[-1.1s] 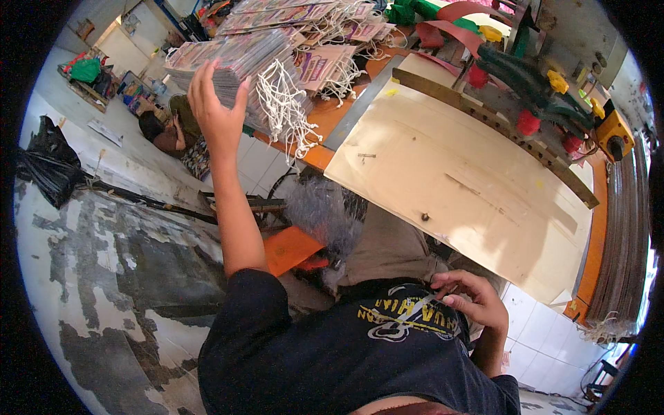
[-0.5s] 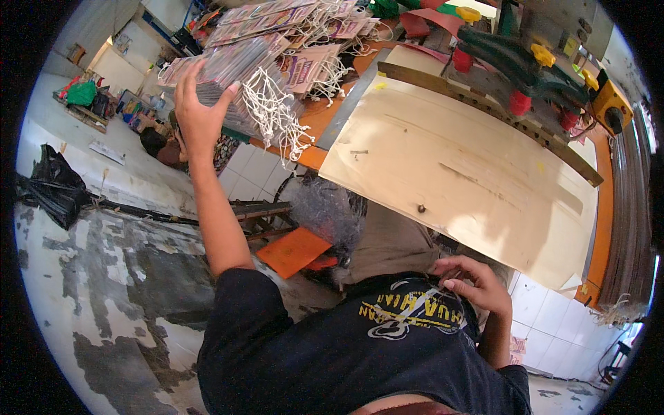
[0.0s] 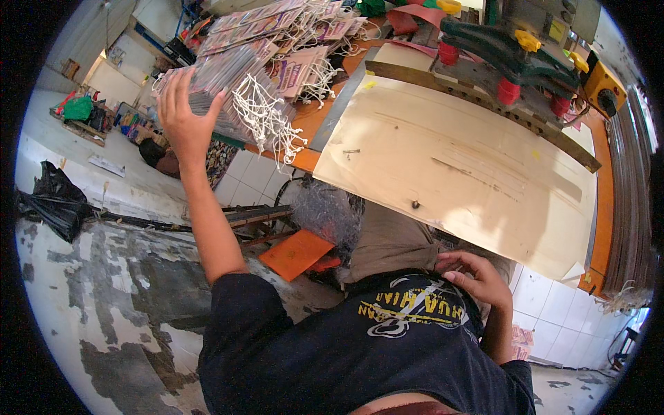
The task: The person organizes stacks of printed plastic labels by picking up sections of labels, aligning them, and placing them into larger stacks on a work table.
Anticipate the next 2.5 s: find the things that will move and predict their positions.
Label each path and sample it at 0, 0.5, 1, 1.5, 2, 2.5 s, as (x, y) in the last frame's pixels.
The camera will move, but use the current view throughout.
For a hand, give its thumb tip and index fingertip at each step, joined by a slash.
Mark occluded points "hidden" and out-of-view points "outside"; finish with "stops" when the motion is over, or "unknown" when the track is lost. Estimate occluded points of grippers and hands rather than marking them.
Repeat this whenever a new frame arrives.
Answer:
bundle of clear plastic printed labels: (224, 71) (223, 70) (223, 72) (220, 74) (214, 84) (214, 85)
left hand: (219, 91)/(192, 67) (217, 90)/(195, 65) (217, 94)/(204, 70) (211, 94)/(200, 71) (206, 116)/(189, 96) (167, 106)/(191, 113)

